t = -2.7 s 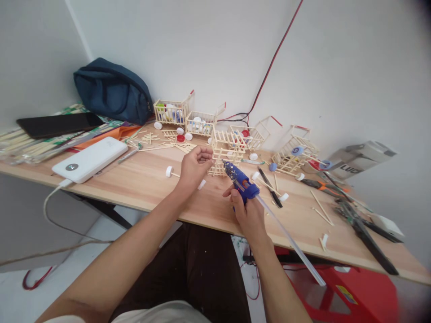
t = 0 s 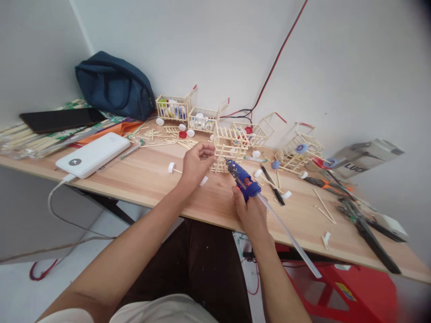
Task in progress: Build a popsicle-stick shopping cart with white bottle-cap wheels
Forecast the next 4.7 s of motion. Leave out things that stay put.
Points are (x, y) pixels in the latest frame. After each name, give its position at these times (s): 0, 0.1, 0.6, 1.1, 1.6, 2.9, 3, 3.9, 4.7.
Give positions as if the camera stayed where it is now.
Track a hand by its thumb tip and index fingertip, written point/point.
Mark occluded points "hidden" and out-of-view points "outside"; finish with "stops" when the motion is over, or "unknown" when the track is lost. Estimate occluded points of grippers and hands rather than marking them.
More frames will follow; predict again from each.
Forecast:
right hand: (235, 186)/(234, 192) (234, 186)/(233, 191) (235, 186)/(234, 190) (235, 185)/(235, 192) (235, 186)/(236, 187) (234, 186)/(236, 186) (234, 186)/(237, 187) (239, 189)/(238, 201) (241, 188)/(240, 201)

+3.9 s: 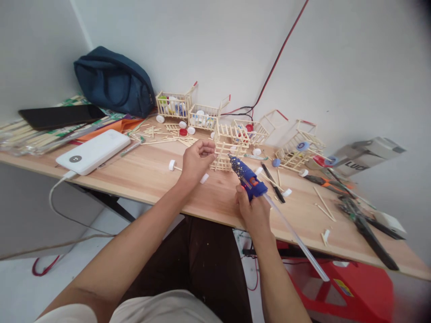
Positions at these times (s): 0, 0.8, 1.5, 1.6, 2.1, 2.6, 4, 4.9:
right hand: (239, 186)/(238, 198) (242, 185)/(241, 199) (240, 183)/(240, 194) (241, 183)/(241, 191) (240, 184)/(240, 196) (240, 183)/(240, 193) (240, 183)/(240, 192) (240, 184)/(241, 188)

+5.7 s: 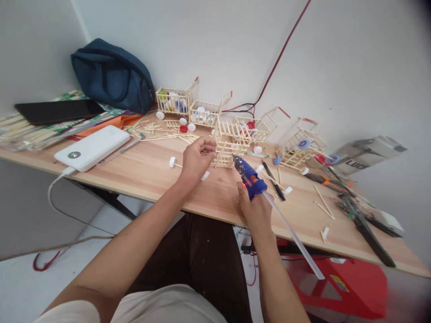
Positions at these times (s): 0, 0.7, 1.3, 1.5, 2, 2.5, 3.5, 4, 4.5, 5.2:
blue hot glue gun: (249, 177) (249, 176) (250, 175) (252, 175) (259, 166) (259, 164) (337, 173) (320, 202) stops
left hand: (215, 155)/(215, 146) (215, 155)/(215, 147) (215, 155)/(215, 146) (215, 155)/(215, 146) (213, 155)/(214, 146) (213, 155)/(214, 146) (212, 154)/(212, 146) (213, 153)/(212, 145) (174, 148)/(176, 148) unknown
right hand: (240, 182)/(241, 183) (238, 182)/(240, 181) (239, 181)/(241, 183) (241, 179)/(243, 182) (249, 171)/(249, 186) (248, 169)/(256, 196) (317, 186)/(310, 184) (317, 209)/(316, 202) (324, 196)/(323, 191) (204, 179)/(204, 177)

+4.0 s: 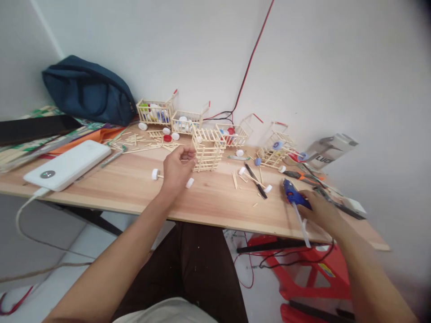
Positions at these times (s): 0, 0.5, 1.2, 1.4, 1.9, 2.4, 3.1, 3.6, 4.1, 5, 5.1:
stick axle frame with white bottle-cap wheels: (172, 178) (172, 178) (170, 181) (176, 185) (205, 174) stops
left hand: (193, 160)/(193, 153) (155, 159)/(157, 159) unknown
right hand: (294, 203)/(293, 197) (296, 190)/(296, 186) (187, 187)/(187, 185) (194, 189)/(194, 187) (214, 174)/(212, 173) (213, 168)/(211, 171) (213, 167)/(211, 170) (213, 167)/(212, 171) (217, 176)/(218, 161) (214, 177)/(214, 167) (213, 177)/(214, 164)

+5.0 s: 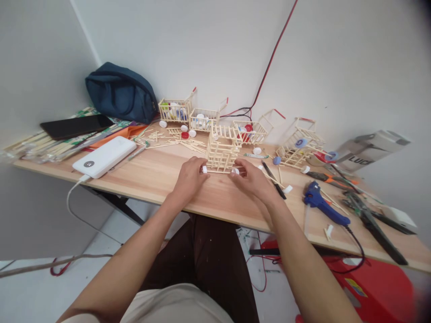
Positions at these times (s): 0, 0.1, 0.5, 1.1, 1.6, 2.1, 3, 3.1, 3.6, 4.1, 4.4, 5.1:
left hand: (205, 174)/(208, 167) (205, 174)/(208, 168) (206, 175)/(209, 168) (217, 154)/(226, 147) (225, 152)/(229, 152) (225, 152)/(226, 153) (216, 154)/(213, 140) (216, 159)/(209, 142) (218, 160)/(212, 147) (199, 159)/(202, 155) (204, 171)/(206, 166) (206, 171)/(208, 163)
right hand: (231, 173)/(231, 163) (230, 173)/(231, 160) (231, 171)/(232, 155) (236, 160)/(242, 149) (233, 159)/(236, 148) (232, 159)/(236, 149) (227, 159)/(236, 148) (227, 159)/(236, 148) (226, 158)/(235, 146) (226, 158)/(236, 147) (226, 158)/(236, 147) (239, 162)/(242, 154)

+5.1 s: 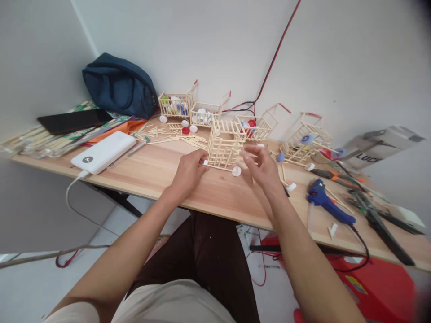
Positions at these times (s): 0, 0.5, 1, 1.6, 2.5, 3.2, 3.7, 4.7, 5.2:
left hand: (207, 167)/(209, 159) (210, 164)/(210, 156) (228, 149)/(231, 142) (222, 146)/(225, 149) stops
right hand: (242, 158)/(245, 150) (236, 173)/(238, 164) (230, 159)/(240, 147) (229, 157)/(240, 145) (227, 154)/(238, 143) stops

